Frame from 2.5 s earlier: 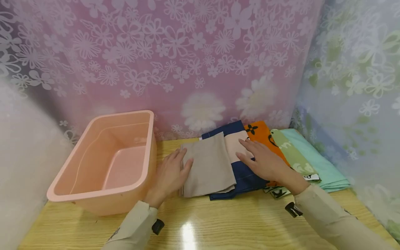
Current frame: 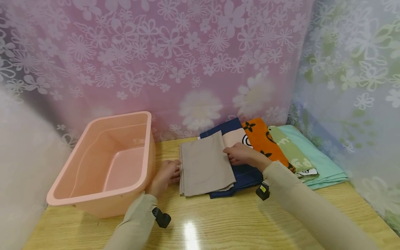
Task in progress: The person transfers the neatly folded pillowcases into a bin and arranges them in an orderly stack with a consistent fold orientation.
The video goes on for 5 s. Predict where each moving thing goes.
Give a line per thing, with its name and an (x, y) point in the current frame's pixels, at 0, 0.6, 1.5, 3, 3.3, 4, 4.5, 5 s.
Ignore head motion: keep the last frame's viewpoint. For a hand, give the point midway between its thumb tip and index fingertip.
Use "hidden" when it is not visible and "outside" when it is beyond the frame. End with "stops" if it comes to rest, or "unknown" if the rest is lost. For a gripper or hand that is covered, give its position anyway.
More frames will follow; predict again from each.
folded light gray pillowcase: (206, 165) (205, 165) (206, 165) (213, 153) (213, 147) (201, 123) (193, 124) (180, 125)
left hand: (184, 163) (189, 165) (191, 166) (195, 148) (196, 140) (179, 116) (173, 115) (160, 116)
right hand: (229, 151) (228, 154) (225, 158) (229, 138) (228, 131) (223, 109) (216, 111) (207, 108)

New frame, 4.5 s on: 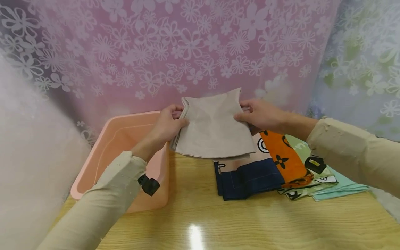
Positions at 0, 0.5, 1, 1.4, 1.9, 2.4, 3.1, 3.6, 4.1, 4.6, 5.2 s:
folded light gray pillowcase: (212, 126) (200, 126) (185, 129) (173, 131) (163, 133) (154, 137) (140, 145) (134, 149) (128, 149) (128, 152) (129, 153)
left hand: (192, 116) (179, 116) (165, 121) (156, 122) (148, 126) (140, 130) (129, 138) (123, 144) (116, 146) stops
right hand: (236, 113) (226, 110) (209, 114) (197, 115) (188, 116) (178, 122) (165, 130) (156, 134) (150, 135) (151, 138) (152, 140)

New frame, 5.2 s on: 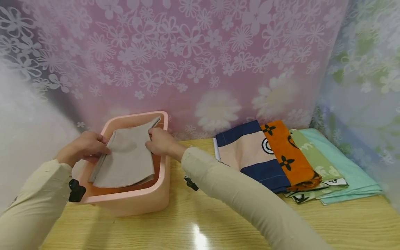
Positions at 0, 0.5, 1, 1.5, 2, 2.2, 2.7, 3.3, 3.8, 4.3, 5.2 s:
folded light gray pillowcase: (126, 156) (141, 169) stops
left hand: (116, 150) (122, 142) (132, 128) (172, 127) (202, 141) (212, 146) (229, 154) (229, 162) (226, 163) (219, 156) (218, 160)
right hand: (151, 142) (151, 135) (176, 124) (210, 131) (237, 134) (247, 134) (263, 140) (270, 148) (274, 146) (276, 140) (274, 148)

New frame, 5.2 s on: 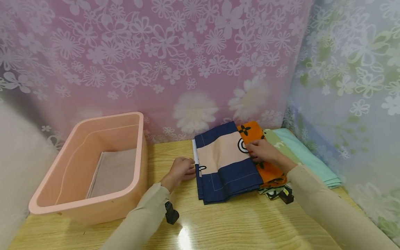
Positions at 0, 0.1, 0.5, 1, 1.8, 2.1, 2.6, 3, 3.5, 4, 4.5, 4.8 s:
folded navy and peach striped pillowcase: (225, 158) (225, 158) (226, 158) (227, 157) (227, 158) (227, 158) (225, 156) (225, 153) (227, 149) (229, 142) (220, 134) (214, 129)
left hand: (197, 161) (198, 161) (208, 162) (212, 166) (212, 165) (211, 164) (207, 159) (206, 153) (206, 148) (206, 138) (197, 126) (190, 119)
right hand: (249, 147) (249, 148) (245, 150) (243, 151) (246, 153) (247, 153) (246, 143) (245, 140) (249, 137) (252, 128) (247, 120) (241, 115)

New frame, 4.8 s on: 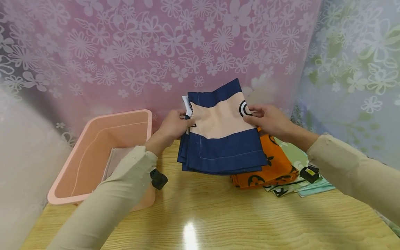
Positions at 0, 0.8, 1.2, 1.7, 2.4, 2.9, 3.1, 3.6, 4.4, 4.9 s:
folded navy and peach striped pillowcase: (222, 126) (194, 123) (171, 124) (149, 129) (128, 135) (117, 139) (112, 141) (108, 144) (105, 147) (107, 147)
left hand: (198, 116) (175, 113) (153, 114) (135, 121) (115, 125) (104, 135) (100, 136) (96, 142) (93, 146) (93, 146)
right hand: (249, 113) (226, 107) (207, 106) (183, 112) (163, 118) (153, 121) (150, 123) (145, 127) (140, 131) (140, 132)

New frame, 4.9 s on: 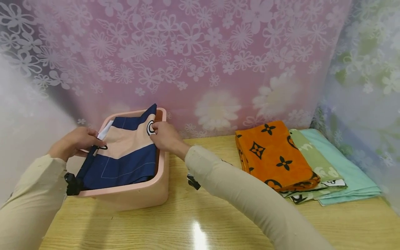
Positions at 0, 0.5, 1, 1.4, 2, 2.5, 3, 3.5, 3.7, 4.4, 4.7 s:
folded navy and peach striped pillowcase: (124, 147) (139, 166) stops
left hand: (110, 143) (111, 142) (122, 137) (136, 125) (169, 126) (198, 139) (221, 145) (232, 154) (235, 156) (243, 159) (242, 156)
right hand: (155, 131) (152, 134) (161, 130) (178, 126) (216, 130) (248, 134) (274, 139) unknown

